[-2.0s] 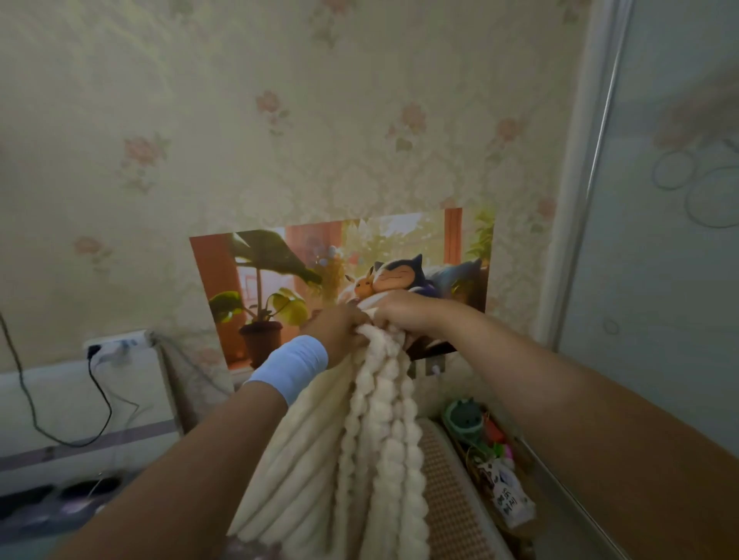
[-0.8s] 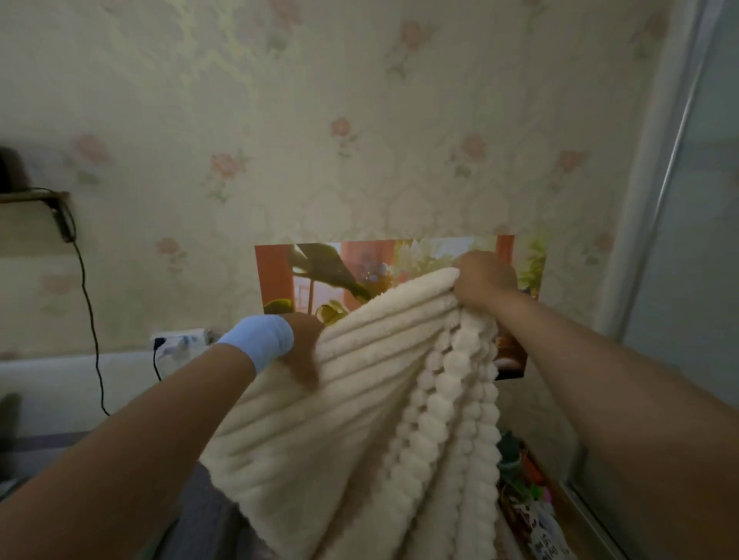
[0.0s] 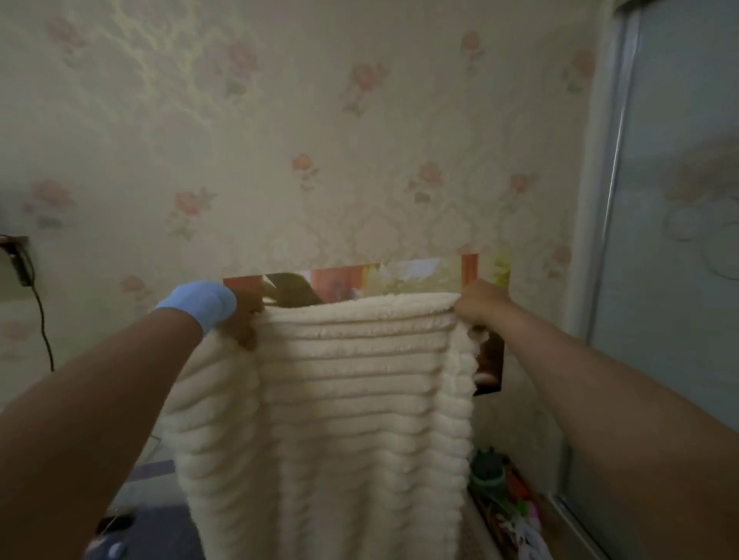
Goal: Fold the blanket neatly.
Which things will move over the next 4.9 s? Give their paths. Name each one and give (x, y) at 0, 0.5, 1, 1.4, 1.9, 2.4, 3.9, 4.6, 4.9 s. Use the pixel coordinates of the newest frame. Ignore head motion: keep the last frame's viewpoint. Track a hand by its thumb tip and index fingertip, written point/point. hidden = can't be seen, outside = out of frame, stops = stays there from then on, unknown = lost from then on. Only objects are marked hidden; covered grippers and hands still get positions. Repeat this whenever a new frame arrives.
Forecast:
cream ribbed fleece blanket: (335, 439) (361, 510) (365, 503) outside outside outside outside outside outside
left hand: (256, 338)/(257, 305) (285, 406)/(279, 400) (323, 387)/(313, 357) (337, 556)/(343, 552) outside outside outside outside outside
right hand: (466, 307)/(465, 317) (445, 389)/(450, 399) (413, 394)/(431, 375) outside/(409, 552) outside outside outside outside outside

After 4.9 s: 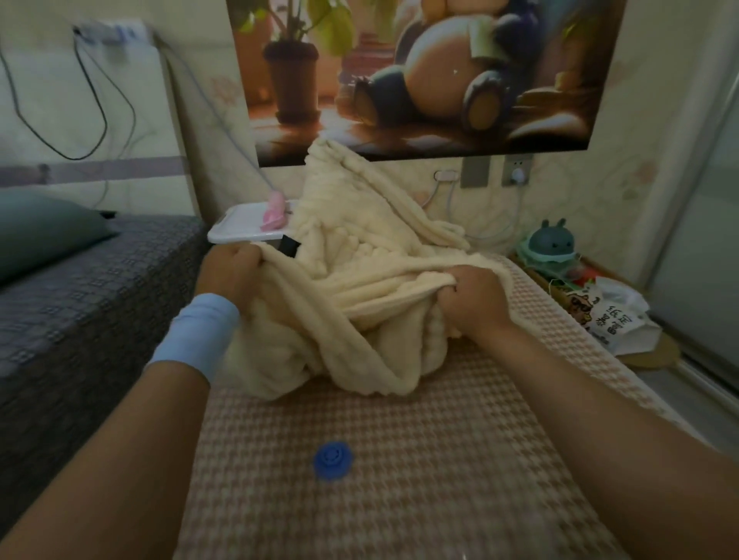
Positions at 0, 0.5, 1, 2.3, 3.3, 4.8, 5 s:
cream ribbed fleece blanket: (358, 283) (384, 350) (384, 337) (402, 409) (385, 408) (404, 410) (409, 407)
left hand: (254, 251)/(259, 269) (390, 455)/(390, 429) (286, 414)/(279, 379) (337, 523)/(346, 517) (279, 378)/(286, 379) (394, 408)/(360, 354) (405, 439)/(403, 400)
right hand: (445, 282)/(448, 296) (470, 409)/(485, 391) (491, 431)/(494, 426) (606, 484)/(610, 482) (512, 480)/(525, 478) (448, 391)/(483, 329) (496, 443)/(468, 403)

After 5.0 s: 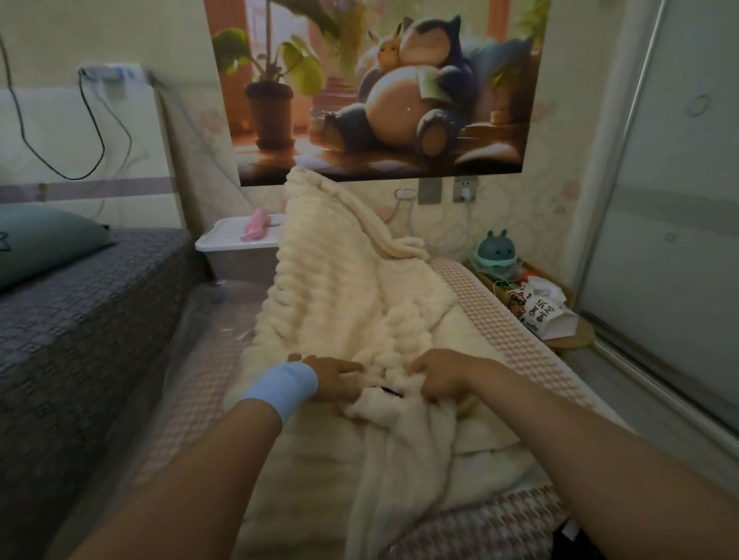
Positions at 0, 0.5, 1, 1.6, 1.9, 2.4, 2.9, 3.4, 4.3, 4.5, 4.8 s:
cream ribbed fleece blanket: (364, 369) (375, 383) (364, 368) (357, 305) (358, 290) (349, 276) (360, 263) (362, 315) (378, 413) (379, 414) (373, 383)
left hand: (359, 390)/(360, 366) (335, 357)/(328, 358) (259, 361)/(247, 359) (283, 243)/(276, 251) (307, 218)/(300, 207) (339, 218)/(334, 210) (351, 215)/(371, 179) (323, 249)/(331, 238) (279, 464)/(295, 435) (324, 417)/(320, 431) (291, 301)/(305, 282)
right hand: (427, 391)/(410, 367) (497, 342)/(496, 337) (452, 337)/(459, 330) (434, 257)/(431, 259) (417, 261)/(424, 251) (366, 241)/(385, 215) (371, 220)/(369, 212) (417, 272)/(407, 253) (514, 435)/(515, 421) (459, 394)/(477, 419) (441, 302)/(422, 303)

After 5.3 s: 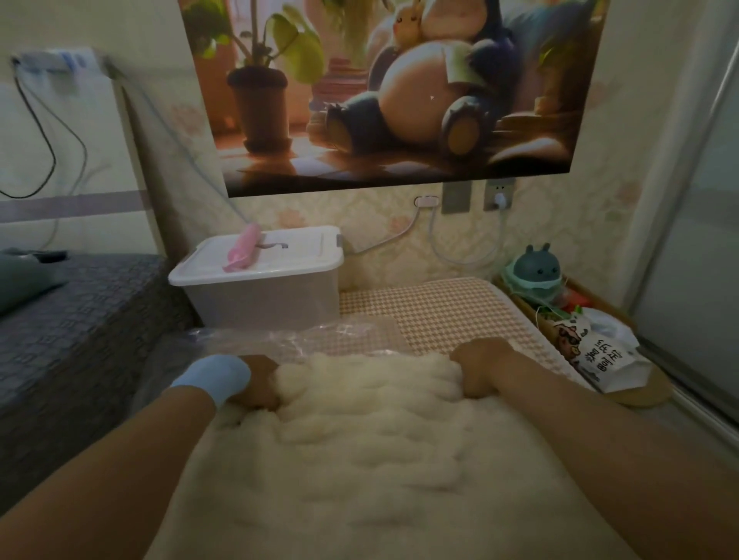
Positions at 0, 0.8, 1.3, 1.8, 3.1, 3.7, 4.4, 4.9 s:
cream ribbed fleece blanket: (375, 462) (390, 449) (386, 453) (375, 482) (390, 479) (392, 456) (401, 461) (435, 498)
left hand: (277, 407)/(277, 378) (312, 434)/(310, 387) (230, 486)/(229, 438) (169, 499)/(185, 461) (237, 453)/(258, 396) (271, 499)/(285, 431) (253, 488)/(218, 460) (310, 479)/(314, 385)
right hand: (455, 389)/(453, 361) (450, 431)/(440, 392) (469, 485)/(448, 441) (462, 503)/(477, 493) (569, 436)/(550, 407) (556, 455)/(540, 422) (403, 533)/(365, 467) (375, 433)/(365, 406)

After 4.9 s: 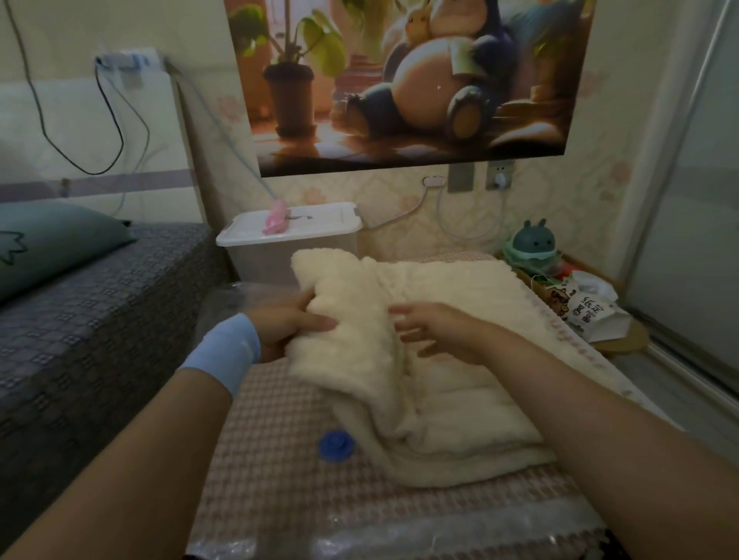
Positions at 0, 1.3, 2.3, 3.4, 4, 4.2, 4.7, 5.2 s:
cream ribbed fleece blanket: (433, 364) (505, 354) (545, 322) (484, 240) (423, 357) (416, 366) (407, 368) (409, 352)
left hand: (348, 329)/(345, 292) (480, 365)/(423, 333) (465, 339)/(484, 312) (416, 232)/(430, 212) (392, 325)/(386, 300) (338, 325)/(329, 313) (349, 297)/(334, 286) (339, 286)/(343, 285)
right hand: (390, 322)/(382, 312) (533, 362)/(572, 329) (496, 343)/(506, 301) (528, 271)/(532, 234) (465, 320)/(457, 294) (454, 362)/(442, 311) (456, 314)/(458, 289) (417, 293)/(418, 288)

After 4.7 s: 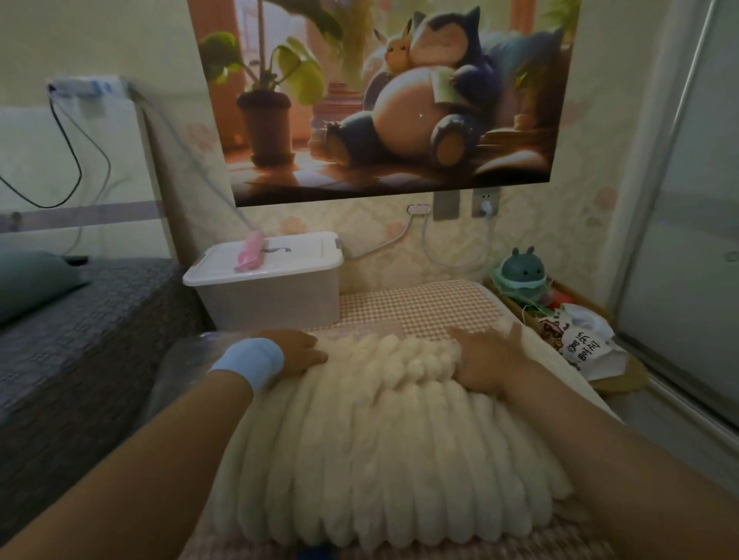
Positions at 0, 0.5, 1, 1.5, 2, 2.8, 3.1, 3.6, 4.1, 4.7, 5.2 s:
cream ribbed fleece blanket: (393, 433) (394, 417) (396, 419) (410, 413) (429, 401) (499, 402) (487, 401) (511, 382) (496, 399) (517, 386) (514, 390)
left hand: (326, 352)/(311, 336) (314, 340)/(321, 337) (254, 380)/(219, 384) (283, 379)/(261, 383) (414, 322)/(388, 296) (504, 388)/(457, 327) (475, 378)/(394, 370) (500, 386)/(452, 333) (475, 387)/(412, 328) (499, 370)/(464, 308) (479, 378)/(457, 333)
right hand: (446, 368)/(448, 335) (402, 349)/(404, 338) (365, 423)/(364, 373) (372, 430)/(364, 374) (448, 312)/(435, 349) (531, 365)/(571, 355) (525, 371)/(532, 381) (507, 389)/(545, 405) (508, 382)/(531, 340) (505, 359)/(501, 291) (502, 366)/(503, 321)

